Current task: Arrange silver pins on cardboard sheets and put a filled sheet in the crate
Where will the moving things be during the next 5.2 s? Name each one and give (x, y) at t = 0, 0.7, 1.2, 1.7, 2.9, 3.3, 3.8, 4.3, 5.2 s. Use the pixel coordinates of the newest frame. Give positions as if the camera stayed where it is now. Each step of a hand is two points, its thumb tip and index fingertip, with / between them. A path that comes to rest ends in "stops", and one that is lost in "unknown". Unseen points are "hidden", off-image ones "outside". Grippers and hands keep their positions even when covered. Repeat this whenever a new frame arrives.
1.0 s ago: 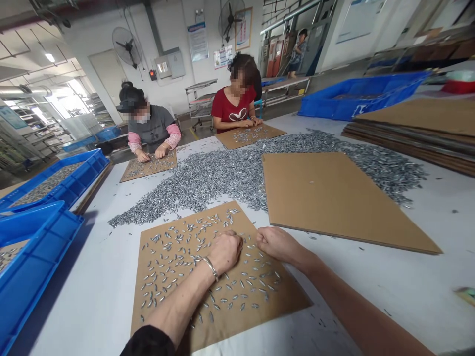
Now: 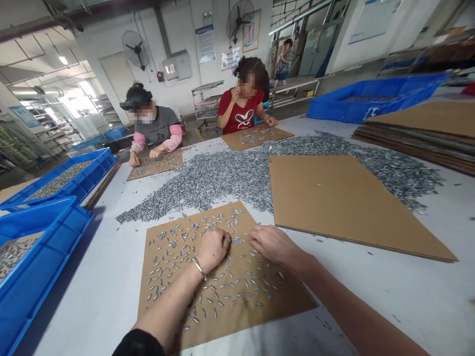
left hand: (226, 239)/(230, 246) (232, 237)/(233, 241) (233, 249)/(233, 253) (232, 259)/(232, 264) (227, 238)/(229, 242) (213, 234)/(216, 240) (168, 259)/(171, 267) (140, 302)/(146, 305) (125, 315)/(132, 318)
right hand: (252, 238)/(255, 248) (244, 232)/(244, 236) (244, 238)/(245, 244) (252, 244)/(252, 250) (236, 236)/(238, 242) (239, 238)/(241, 243) (235, 243)/(239, 251) (232, 247)/(233, 253) (243, 254)/(244, 262)

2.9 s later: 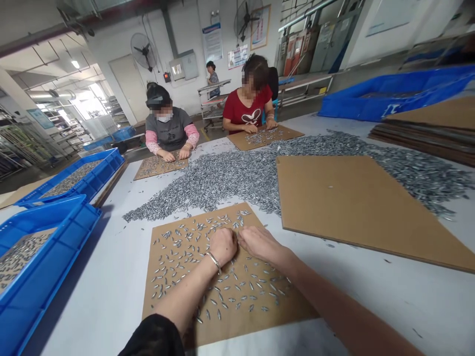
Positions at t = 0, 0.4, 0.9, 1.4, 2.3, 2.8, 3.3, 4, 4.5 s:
scattered silver pins: (214, 263) (215, 263) (211, 268) (211, 269) (210, 271) (212, 271) (214, 270) (211, 272) (211, 273)
left hand: (232, 238)/(234, 242) (218, 234)/(221, 240) (173, 258)/(176, 265) (145, 298)/(151, 301) (132, 310)/(138, 313) (130, 311)/(137, 314) (130, 314)/(135, 316) (127, 315)/(133, 316) (123, 317)/(130, 320)
right hand: (241, 237)/(244, 243) (245, 239)/(247, 245) (241, 244)/(244, 252) (238, 248)/(238, 254) (248, 255)/(249, 264) (248, 256)/(250, 264) (241, 249)/(242, 255) (233, 259)/(237, 267) (229, 262)/(233, 269)

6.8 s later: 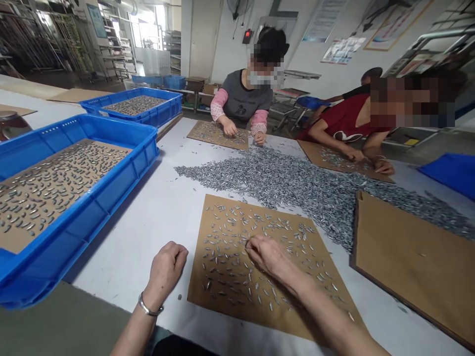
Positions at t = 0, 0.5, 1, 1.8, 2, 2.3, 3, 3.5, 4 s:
right hand: (251, 248)/(252, 255) (257, 241)/(260, 248) (276, 256)/(275, 264) (272, 245)/(271, 252) (262, 242)/(262, 250) (259, 242)/(256, 248) (264, 240)/(264, 248) (262, 240)/(262, 246) (253, 241)/(254, 249)

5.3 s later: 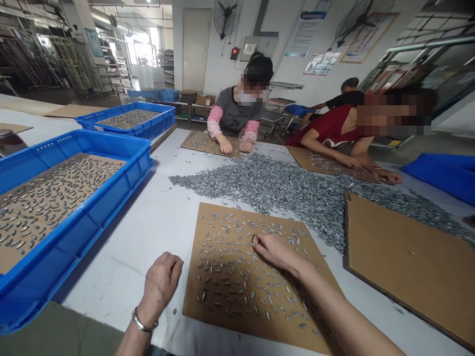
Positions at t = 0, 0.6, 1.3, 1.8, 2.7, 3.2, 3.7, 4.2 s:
left hand: (180, 261)/(181, 270) (180, 261)/(182, 269) (180, 260)/(181, 269) (180, 257)/(180, 264) (179, 251)/(174, 257) stops
right hand: (257, 243)/(257, 249) (258, 250)/(259, 258) (263, 257)/(265, 265) (298, 254)/(300, 263) (280, 250)/(284, 259) unknown

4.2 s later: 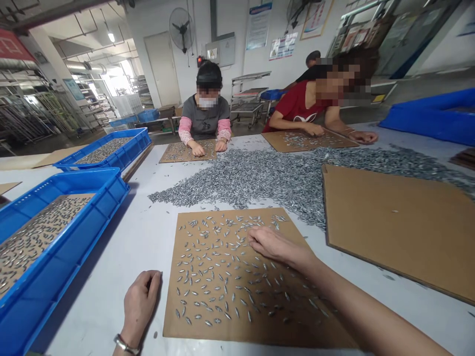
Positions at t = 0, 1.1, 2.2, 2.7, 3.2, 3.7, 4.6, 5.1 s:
left hand: (158, 274)/(160, 280) (158, 274)/(161, 281) (157, 269)/(157, 275) (157, 268)/(157, 275) (156, 269)/(157, 275) (158, 264)/(157, 270) (160, 262)/(161, 267) (160, 261)/(158, 265)
right hand: (256, 241)/(259, 247) (254, 255)/(264, 260) (261, 239)/(265, 244) (269, 245)/(274, 252) (261, 238)/(266, 243) (295, 251)/(293, 255) (291, 272)/(292, 285) (327, 255)/(322, 264)

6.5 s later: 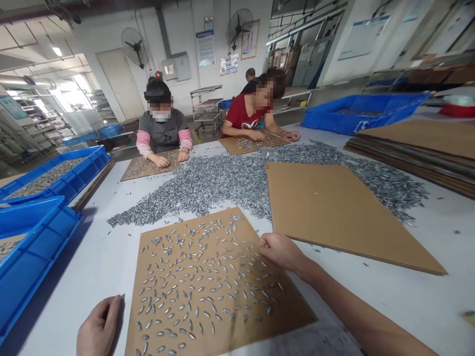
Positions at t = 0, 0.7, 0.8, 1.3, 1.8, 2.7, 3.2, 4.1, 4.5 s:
right hand: (266, 247)/(266, 253) (237, 228)/(235, 230) (241, 229)/(239, 232) (241, 219)/(234, 222) (242, 213)/(236, 215) (240, 219)/(240, 223) (252, 236)/(252, 240) (236, 227)/(239, 232) (244, 240)/(246, 244)

